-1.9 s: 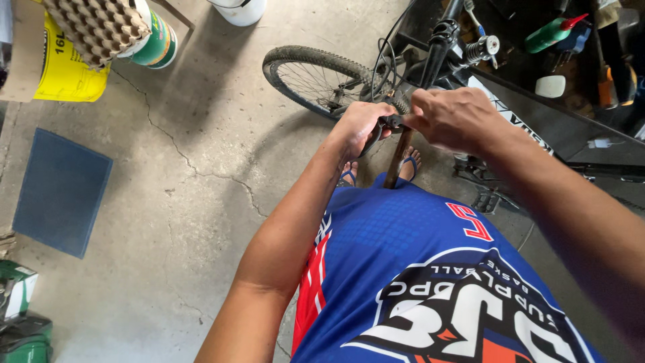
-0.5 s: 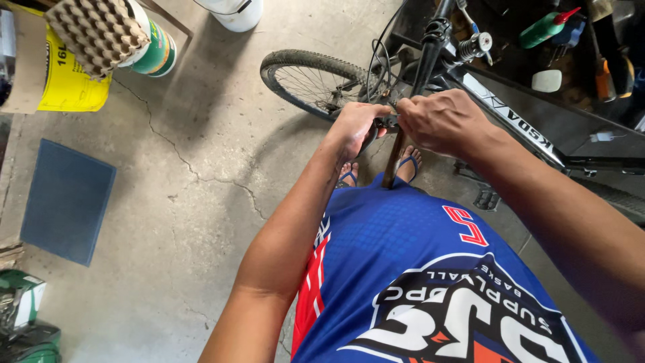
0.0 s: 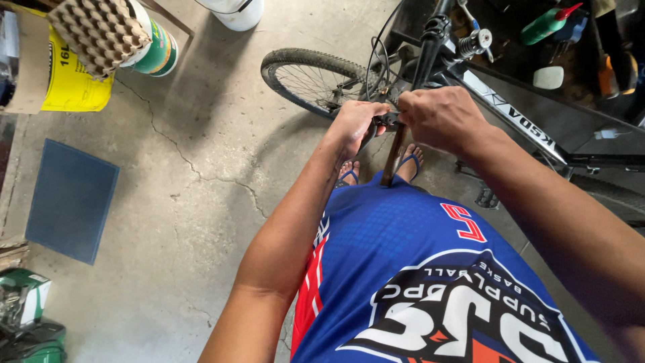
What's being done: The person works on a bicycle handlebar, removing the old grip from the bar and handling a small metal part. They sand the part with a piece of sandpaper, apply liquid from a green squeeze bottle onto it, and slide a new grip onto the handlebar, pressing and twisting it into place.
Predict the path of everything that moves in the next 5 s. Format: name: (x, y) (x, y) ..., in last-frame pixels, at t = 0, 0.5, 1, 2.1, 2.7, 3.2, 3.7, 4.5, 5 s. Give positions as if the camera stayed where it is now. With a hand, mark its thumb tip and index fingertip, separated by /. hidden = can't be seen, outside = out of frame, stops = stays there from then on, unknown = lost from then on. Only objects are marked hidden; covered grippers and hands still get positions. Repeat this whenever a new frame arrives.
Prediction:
small black hex key: hidden (394, 113) hidden hidden hidden hidden hidden (418, 107) (413, 109)
black brake lever: (381, 121) (373, 123) (376, 122) (370, 129) (369, 123) (383, 116) (385, 120) stops
left hand: (386, 107)/(387, 116) (384, 107)/(386, 115) (383, 106)/(385, 115) (384, 111)/(386, 120) (359, 88)/(361, 107) (343, 111)/(347, 125) (377, 103)/(374, 117) (393, 115)/(396, 118) (393, 117)/(396, 120)
right hand: (401, 115)/(410, 114) (395, 117)/(410, 113) (397, 117)/(407, 109) (395, 123)/(399, 125) (629, 5)/(639, 2) (567, 15)/(567, 12) outside (430, 104)/(430, 96) (424, 106)/(426, 98)

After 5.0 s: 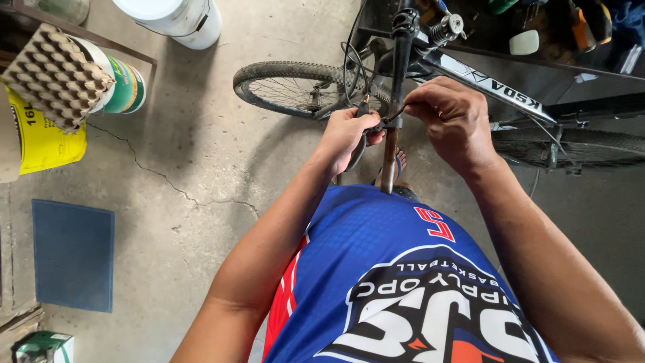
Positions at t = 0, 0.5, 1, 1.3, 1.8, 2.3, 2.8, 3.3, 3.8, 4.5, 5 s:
right hand: (406, 108)/(407, 101) (412, 112)/(405, 105) (407, 116)/(400, 114) (404, 99)/(404, 103) (404, 110)/(407, 100) (408, 111)/(396, 113) (403, 100)/(403, 112) (413, 101)/(407, 99) (411, 111)/(435, 116) (409, 119)/(397, 115) (415, 96)/(414, 111)

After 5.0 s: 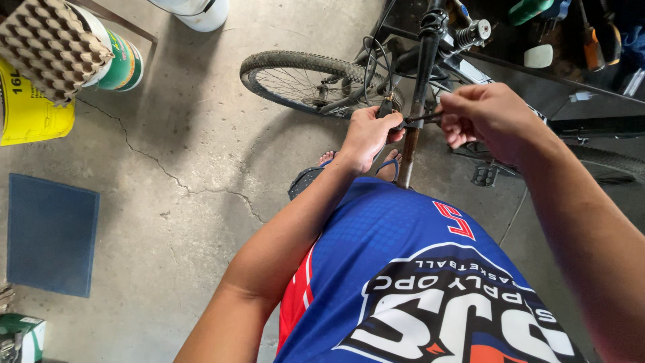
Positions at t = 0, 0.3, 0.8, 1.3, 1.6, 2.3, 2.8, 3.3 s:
right hand: (443, 97)/(440, 112) (438, 109)/(456, 115) (450, 109)/(449, 111) (432, 99)/(436, 120) (449, 118)/(455, 101) (437, 107)/(451, 131) (439, 111)/(453, 124) (442, 112)/(466, 109)

